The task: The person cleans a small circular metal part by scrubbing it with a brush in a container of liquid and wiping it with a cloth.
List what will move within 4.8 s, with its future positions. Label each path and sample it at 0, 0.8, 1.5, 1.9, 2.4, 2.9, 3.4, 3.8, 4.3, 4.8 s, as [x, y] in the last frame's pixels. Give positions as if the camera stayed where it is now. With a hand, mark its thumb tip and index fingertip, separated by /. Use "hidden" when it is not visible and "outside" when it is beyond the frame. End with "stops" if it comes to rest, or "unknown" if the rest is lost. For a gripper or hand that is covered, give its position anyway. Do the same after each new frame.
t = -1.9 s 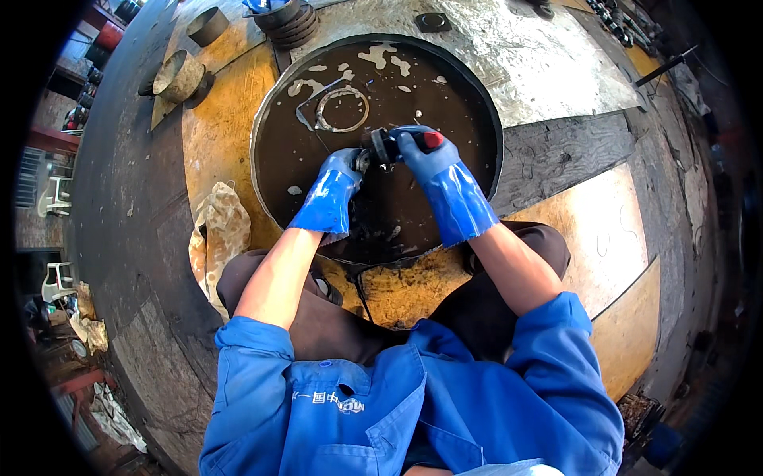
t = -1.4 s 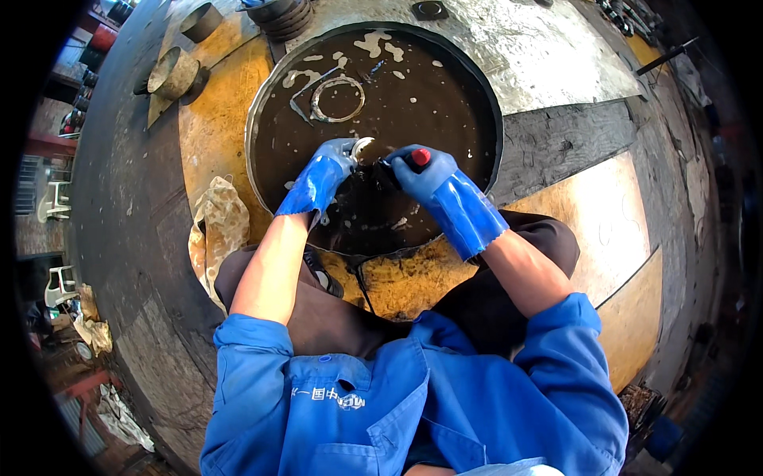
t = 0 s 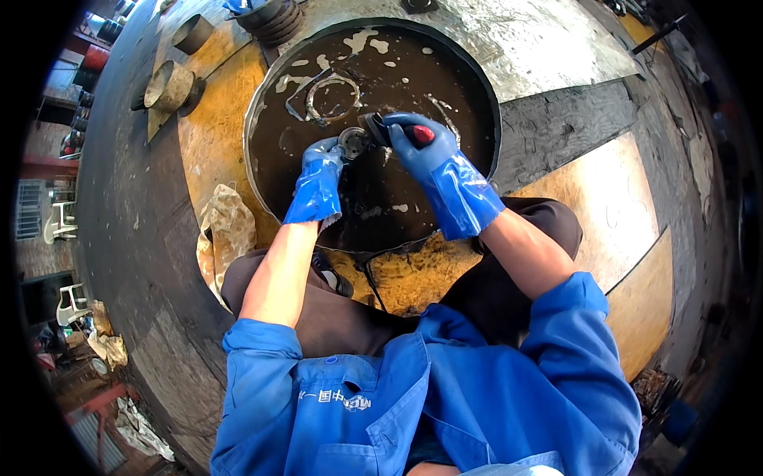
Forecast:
brush with red-tipped black handle: [395, 132] [383, 149] [395, 134] [380, 146] [395, 133] [381, 147] [381, 144] [378, 148] [398, 124] [398, 126]
small perforated metal disc: [353, 142] [351, 139] [349, 145] [342, 154] [339, 154] [340, 159] [338, 147] [341, 148] [335, 128] [321, 123]
left hand: [344, 145]/[347, 138] [345, 146]/[349, 140] [332, 130]/[358, 133] [317, 130]/[359, 126] [320, 129]/[349, 123] [333, 138]/[338, 143] [340, 146]/[338, 142] [345, 153]/[351, 156] [331, 128]/[327, 122] [313, 124]/[311, 121]
right hand: [391, 131]/[389, 122] [378, 148]/[373, 140] [396, 125]/[389, 125] [381, 142]/[377, 138] [392, 133]/[390, 127] [375, 150]/[370, 141] [380, 144]/[376, 137] [375, 148]/[371, 140] [396, 121]/[395, 117] [397, 123]/[394, 118]

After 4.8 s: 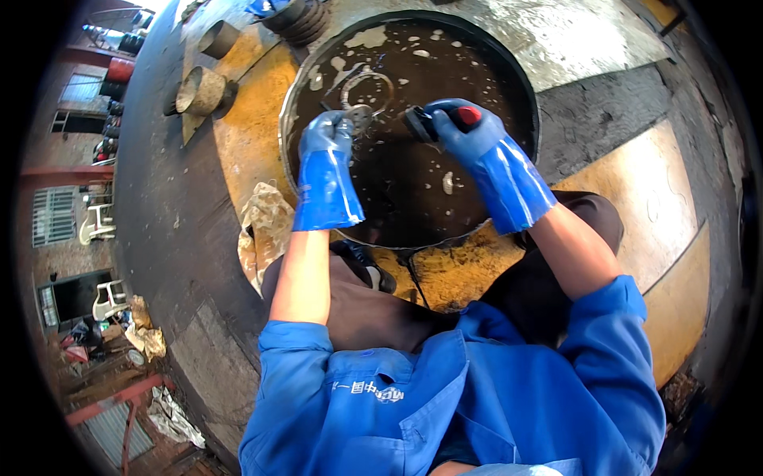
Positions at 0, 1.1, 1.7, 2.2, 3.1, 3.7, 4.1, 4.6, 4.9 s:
brush with red-tipped black handle: [436, 120] [443, 126] [440, 129] [436, 130] [440, 131] [431, 138] [436, 141] [443, 152] [452, 124]
small perforated metal disc: [358, 119] [282, 160] [271, 161] [268, 163] [276, 173] [402, 117] [415, 122] [416, 149] [393, 145]
left hand: [350, 120]/[348, 118] [273, 164]/[280, 167] [279, 173]/[277, 169] [277, 176]/[277, 175] [264, 175]/[270, 177] [380, 120]/[382, 117] [389, 122]/[397, 116] [406, 142]/[411, 134] [388, 139]/[383, 138]
right hand: [435, 117]/[432, 112] [441, 119]/[436, 115] [438, 124]/[433, 122] [438, 124]/[434, 119] [439, 126]/[434, 122] [427, 128]/[422, 129] [428, 129]/[429, 129] [430, 143]/[432, 142] [444, 114]/[441, 118]

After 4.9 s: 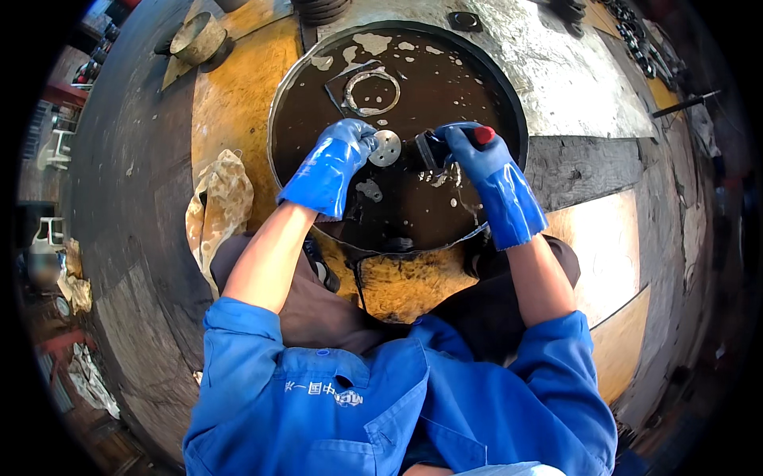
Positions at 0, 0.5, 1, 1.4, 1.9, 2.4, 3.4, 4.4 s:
brush with red-tipped black handle: [451, 144] [422, 157] [416, 160] [438, 140] [432, 147] [411, 149] [433, 137] [405, 143]
small perforated metal disc: [384, 148] [379, 144] [379, 136] [376, 119] [367, 114] [355, 112] [350, 110] [353, 128]
left hand: [381, 140]/[375, 138] [367, 140]/[363, 141] [371, 130]/[370, 130] [365, 118]/[361, 114] [353, 125]/[368, 120] [350, 130]/[362, 123] [348, 127]/[363, 122] [343, 142]/[358, 138]
right hand: [447, 133]/[442, 136] [422, 160]/[417, 150] [414, 168]/[410, 155] [436, 148]/[432, 135] [432, 157]/[428, 140] [412, 170]/[404, 150] [421, 156]/[420, 139] [402, 152]/[399, 136]

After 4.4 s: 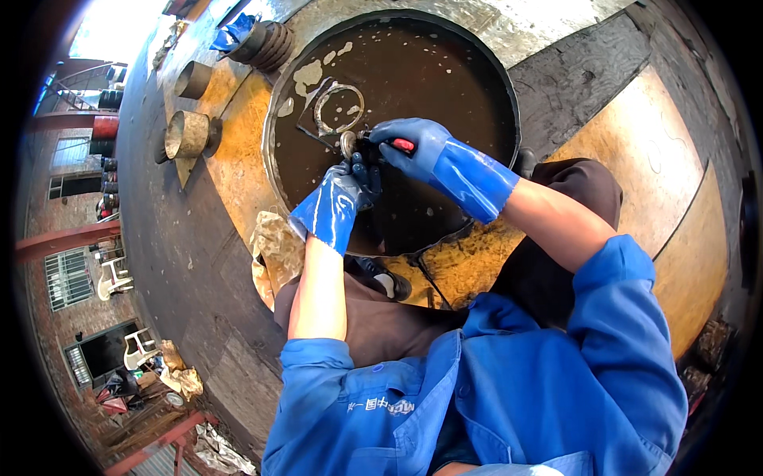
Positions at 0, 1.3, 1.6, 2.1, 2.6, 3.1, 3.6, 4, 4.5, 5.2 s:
brush with red-tipped black handle: [381, 144] [388, 118] [390, 113] [398, 107] [423, 91] [414, 101] [416, 103] [420, 119] [437, 80] [436, 80]
small perforated metal disc: [348, 145] [339, 134] [333, 135] [359, 133] [284, 153] [212, 293] [265, 167] hidden hidden hidden
left hand: [347, 162]/[357, 152] [343, 153]/[338, 152] [334, 155]/[337, 143] [357, 133]/[361, 127] [280, 163]/[283, 157] [213, 284]/[209, 283] [274, 170]/[263, 159] [336, 117]/[302, 116] [392, 160]/[368, 129] [416, 217]/[394, 186]
right hand: [383, 153]/[373, 141] [395, 108]/[384, 103] [396, 107]/[388, 100] [409, 101]/[403, 93] [427, 82]/[419, 75] [419, 90]/[413, 83] [412, 98]/[407, 92] [412, 121]/[409, 117] [424, 85]/[425, 83] [424, 86]/[426, 85]

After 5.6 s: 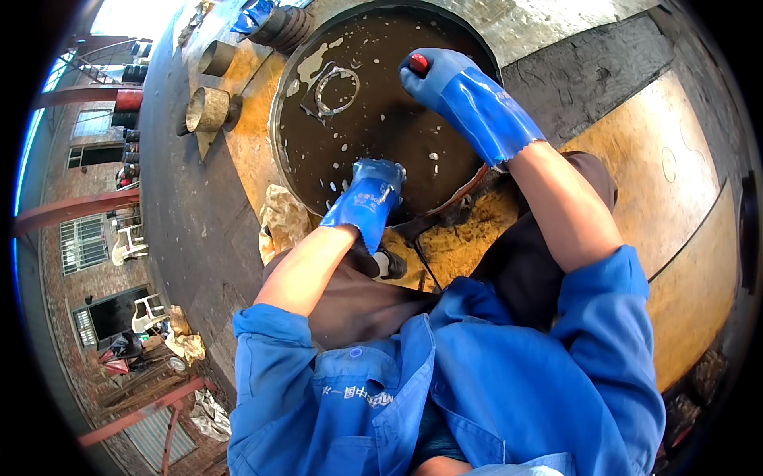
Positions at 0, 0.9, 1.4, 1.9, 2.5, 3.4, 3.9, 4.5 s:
brush with red-tipped black handle: [417, 68] [399, 79] [405, 80] [406, 78] [415, 77] [414, 90] [403, 112] [382, 143]
small perforated metal disc: hidden hidden hidden [411, 172] [409, 166] [405, 157] [379, 157] [364, 158]
left hand: [389, 197]/[390, 184] [427, 190]/[403, 183] [425, 184]/[397, 169] [429, 178]/[406, 160] [448, 166]/[424, 161] [411, 157]/[413, 151] [380, 166]/[386, 151] [378, 170]/[381, 155]
right hand: [402, 75]/[406, 72] [391, 84]/[399, 81] [393, 84]/[400, 82] [391, 85]/[401, 83] [400, 84]/[406, 83] [406, 87]/[408, 89] [391, 106]/[395, 105] [377, 134]/[375, 132]

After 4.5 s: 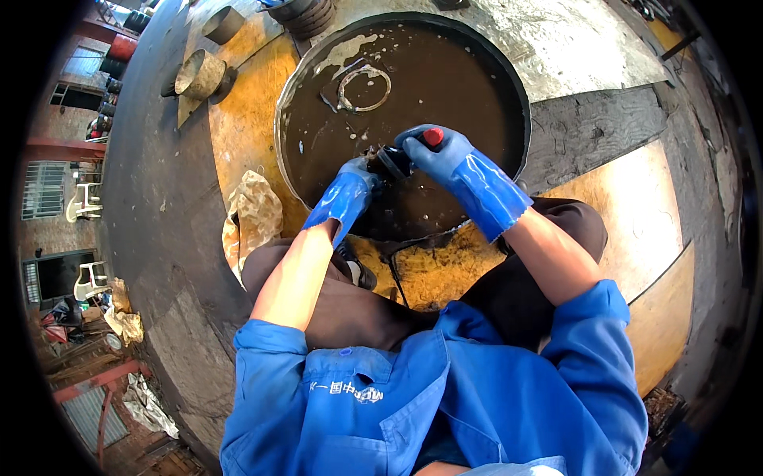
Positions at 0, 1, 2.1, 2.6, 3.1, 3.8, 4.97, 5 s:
brush with red-tipped black handle: [408, 154] [419, 167] [427, 136] [425, 142] [407, 163] [412, 139] [407, 146] [406, 148]
small perforated metal disc: [373, 164] [377, 184] [387, 164] [388, 159] [378, 146] [377, 150] [370, 146] [373, 146]
left hand: [385, 180]/[390, 165] [377, 182]/[387, 170] [383, 177]/[396, 161] [390, 158]/[395, 145] [375, 145]/[389, 135] [381, 154]/[388, 139] [371, 145]/[378, 132] [372, 146]/[379, 133]
right hand: [407, 143]/[401, 141] [416, 152]/[414, 155] [424, 128]/[420, 127] [428, 133]/[422, 132] [408, 162]/[400, 154] [412, 137]/[405, 128] [409, 147]/[402, 138] [408, 148]/[401, 139]

